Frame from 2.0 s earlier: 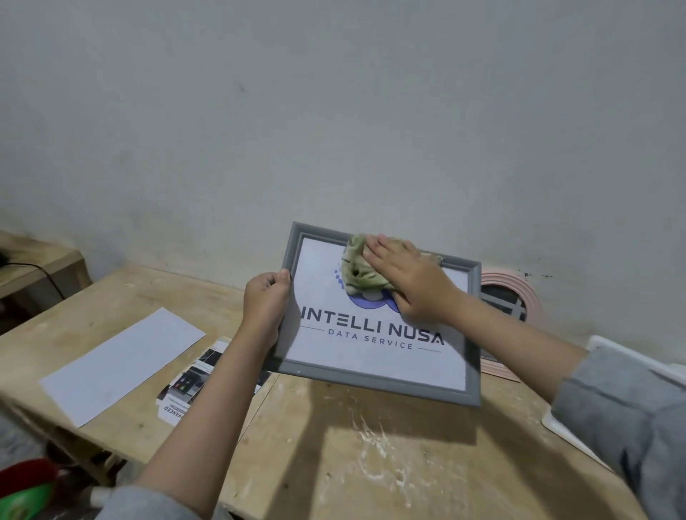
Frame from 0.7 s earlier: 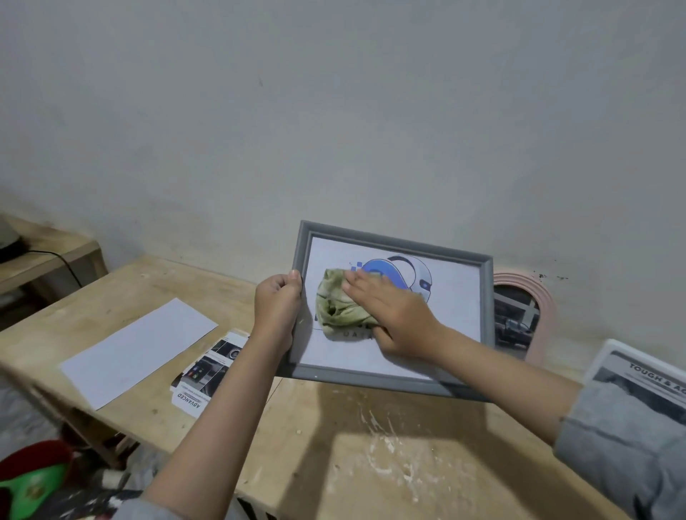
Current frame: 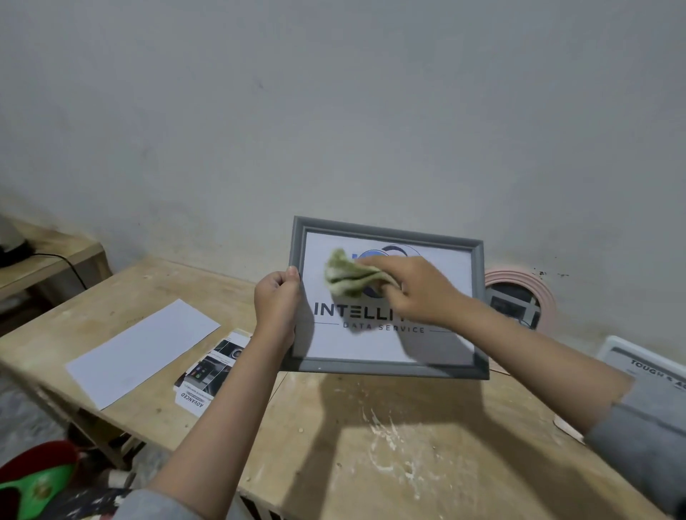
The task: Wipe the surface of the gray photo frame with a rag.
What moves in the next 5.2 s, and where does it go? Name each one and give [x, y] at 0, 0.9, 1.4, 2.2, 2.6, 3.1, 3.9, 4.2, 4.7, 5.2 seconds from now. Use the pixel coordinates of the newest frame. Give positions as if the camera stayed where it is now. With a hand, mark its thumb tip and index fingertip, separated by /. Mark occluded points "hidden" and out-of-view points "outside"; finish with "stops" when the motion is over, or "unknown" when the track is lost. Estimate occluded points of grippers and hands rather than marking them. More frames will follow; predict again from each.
gray photo frame: [386, 299] [377, 309] [392, 320] [379, 310] [382, 300] [370, 324] [372, 330] [355, 323] [337, 316] [338, 319]
green rag: [354, 276] [337, 382] [328, 275] [337, 318] [317, 340] [337, 280] [339, 262] [383, 265] [424, 258] [419, 274]
left hand: [292, 269]/[290, 290] [288, 277]/[281, 297] [308, 280]/[311, 298] [293, 284]/[286, 305] [285, 283]/[283, 298] [279, 291]/[280, 312] [277, 295]/[276, 318] [259, 295]/[261, 318] [240, 291]/[240, 315] [250, 290]/[257, 308]
right hand: [387, 284]/[355, 265] [367, 376]/[333, 371] [361, 282]/[335, 264] [357, 318]/[329, 315] [350, 359]/[310, 333] [378, 287]/[335, 262] [361, 262]/[340, 254] [407, 266]/[384, 256] [466, 263]/[433, 251] [446, 274]/[423, 263]

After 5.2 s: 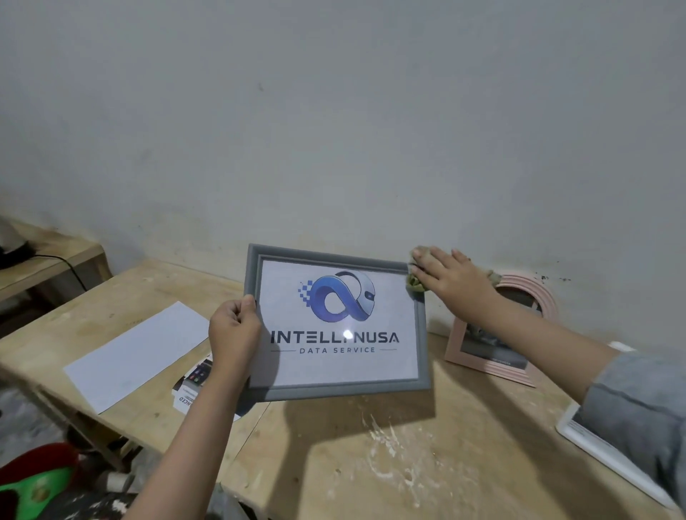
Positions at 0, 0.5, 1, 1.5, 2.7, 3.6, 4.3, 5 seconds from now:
gray photo frame: [337, 324] [323, 326] [314, 311] [330, 306] [342, 301] [374, 354] [351, 358] [223, 338]
green rag: [419, 279] [410, 314] [409, 355] [426, 331] [322, 395] [302, 300] [282, 395] [261, 420]
left hand: [248, 295]/[255, 313] [232, 298]/[240, 321] [226, 291]/[226, 315] [241, 311]/[246, 326] [264, 321]/[275, 336] [270, 314]/[299, 332] [267, 352]/[276, 360] [145, 366]/[161, 374]
right hand: [446, 279]/[423, 268] [453, 343]/[410, 322] [441, 364]/[398, 351] [446, 354]/[429, 319] [340, 400]/[321, 390] [327, 333]/[299, 291] [321, 402]/[276, 388] [282, 402]/[249, 408]

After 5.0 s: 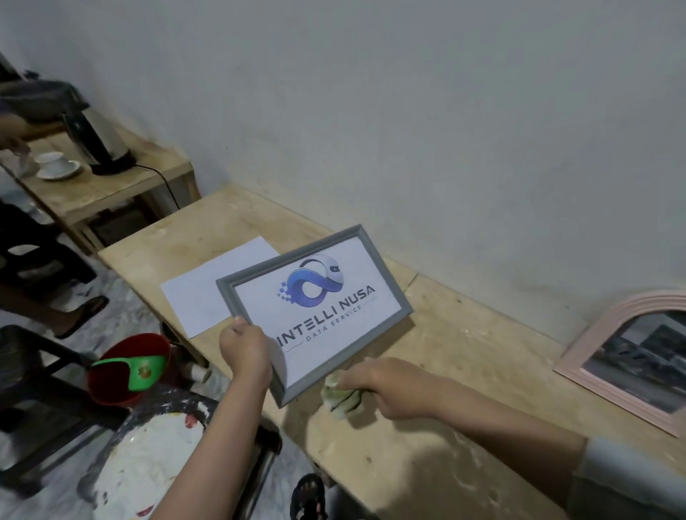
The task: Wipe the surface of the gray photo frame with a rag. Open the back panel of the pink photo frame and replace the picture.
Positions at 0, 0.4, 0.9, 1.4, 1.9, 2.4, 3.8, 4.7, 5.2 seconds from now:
gray photo frame: [316, 308] [262, 273] [264, 274] [294, 254] [438, 263] [479, 274] stops
green rag: [342, 395] [364, 271] [352, 261] [356, 261] stops
pink arched photo frame: [641, 362] [641, 362] [641, 362] [641, 362] [641, 362] [641, 362] [648, 352] [631, 392] [516, 466]
arched truck picture with white back: [643, 362] [643, 362] [643, 362] [643, 362] [643, 362] [643, 362] [660, 354] hidden hidden
left hand: [236, 318]/[251, 331] [188, 283]/[202, 294] [188, 271]/[197, 281] [225, 245]/[227, 253] [368, 237]/[372, 248] [412, 241]/[416, 252] [604, 334]/[594, 324] [573, 325]/[591, 345] [460, 398]/[469, 407]
right hand: [372, 391]/[335, 387] [371, 269]/[372, 271] [361, 266]/[351, 254] [365, 234]/[370, 231] [502, 277]/[514, 270] [538, 307]/[566, 297] outside outside outside/[526, 515]

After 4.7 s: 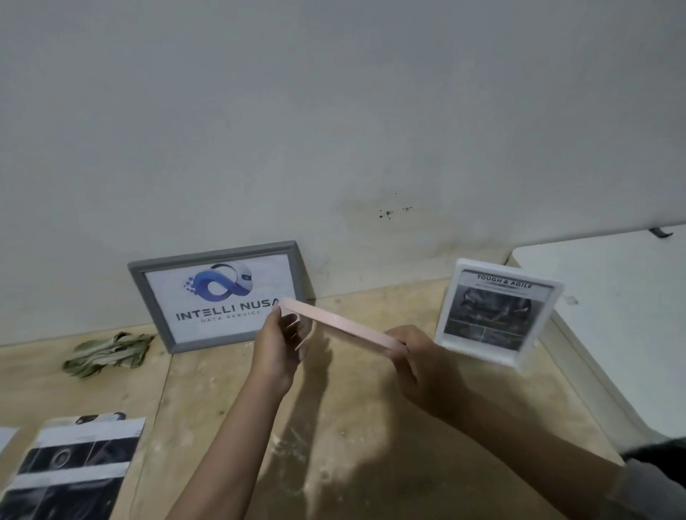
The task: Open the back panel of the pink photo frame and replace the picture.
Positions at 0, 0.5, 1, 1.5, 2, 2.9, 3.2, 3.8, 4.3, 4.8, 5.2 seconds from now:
pink arched photo frame: [343, 327] [291, 475] [282, 486] [286, 485] [280, 484] [249, 516] stops
brown arched back panel: hidden [307, 448] [294, 468] [297, 468] [292, 466] [245, 465] [269, 448] [458, 461] stops
arched truck picture with white back: hidden hidden hidden hidden hidden hidden [264, 502] [264, 502] [264, 502] [266, 478] [261, 470]
left hand: [280, 306]/[299, 313] [238, 438]/[247, 440] [222, 476]/[224, 448] [220, 484]/[223, 446] [216, 475]/[222, 446] [171, 462]/[170, 440] [199, 443]/[192, 423] [425, 468]/[381, 452] [431, 478]/[392, 459] [247, 497]/[216, 484] [220, 498]/[201, 474]
right hand: [390, 343]/[385, 339] [318, 510]/[318, 500] outside/[353, 462] outside/[359, 461] [323, 497]/[360, 454] [290, 470]/[317, 448] [319, 459]/[339, 436] [492, 469]/[507, 447] [478, 484]/[492, 438] [312, 477]/[322, 428] [284, 476]/[312, 441]

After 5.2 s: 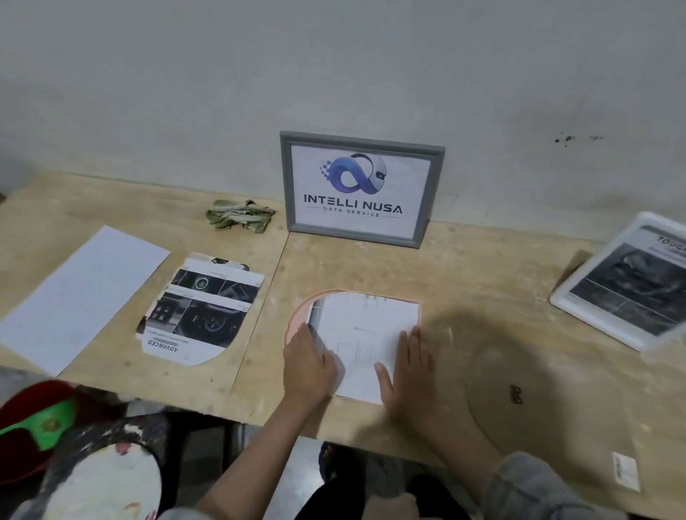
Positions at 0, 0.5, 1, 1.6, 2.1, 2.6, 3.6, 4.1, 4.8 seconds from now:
arched truck picture with white back: [362, 345] [364, 344] [322, 327] [119, 305] [83, 299] stops
arched ADVANCED car dashboard picture: [202, 311] [202, 311] [202, 311] [202, 311] [202, 311] [202, 311] [192, 310] [208, 307] [337, 340]
left hand: [325, 353]/[310, 331] [313, 341]/[312, 344] [272, 335]/[273, 329] [75, 322]/[59, 330] [54, 329]/[20, 327] [67, 330]/[55, 325] [167, 352]/[164, 343] [175, 335]/[170, 329] [313, 337]/[302, 318]
right hand: [380, 357]/[403, 341] [381, 357]/[402, 337] [354, 334]/[373, 303] [139, 287]/[166, 265] [95, 277]/[111, 256] [156, 294]/[169, 290] [220, 307]/[228, 274] [245, 279]/[261, 265] [373, 355]/[394, 341]

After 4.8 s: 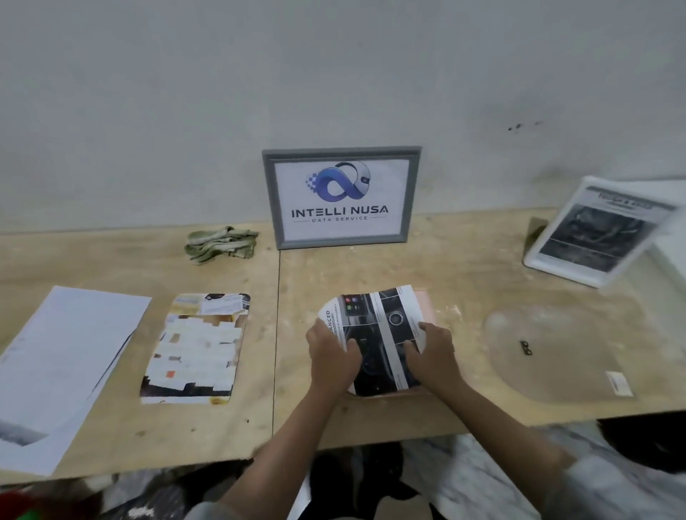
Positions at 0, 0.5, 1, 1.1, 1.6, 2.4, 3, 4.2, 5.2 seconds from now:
brown arched back panel: [555, 352] [555, 352] [555, 352] [555, 352] [572, 352] [565, 354] [454, 349] [382, 343] [386, 341]
arched ADVANCED car dashboard picture: [375, 339] [381, 341] [381, 341] [384, 341] [399, 335] [399, 335] [399, 335] hidden hidden
left hand: [349, 343]/[329, 328] [364, 359]/[347, 327] [365, 360]/[349, 325] [367, 357]/[354, 324] [475, 350]/[458, 336] [507, 343]/[490, 344] [387, 354]/[388, 361] [356, 362]/[321, 335] [357, 386]/[340, 307]
right hand: [408, 344]/[421, 327] [406, 360]/[421, 329] [410, 361]/[423, 332] [415, 360]/[426, 332] [506, 353]/[508, 330] [594, 344]/[611, 342] [484, 338]/[485, 325] [416, 362]/[425, 336] [426, 352]/[412, 302]

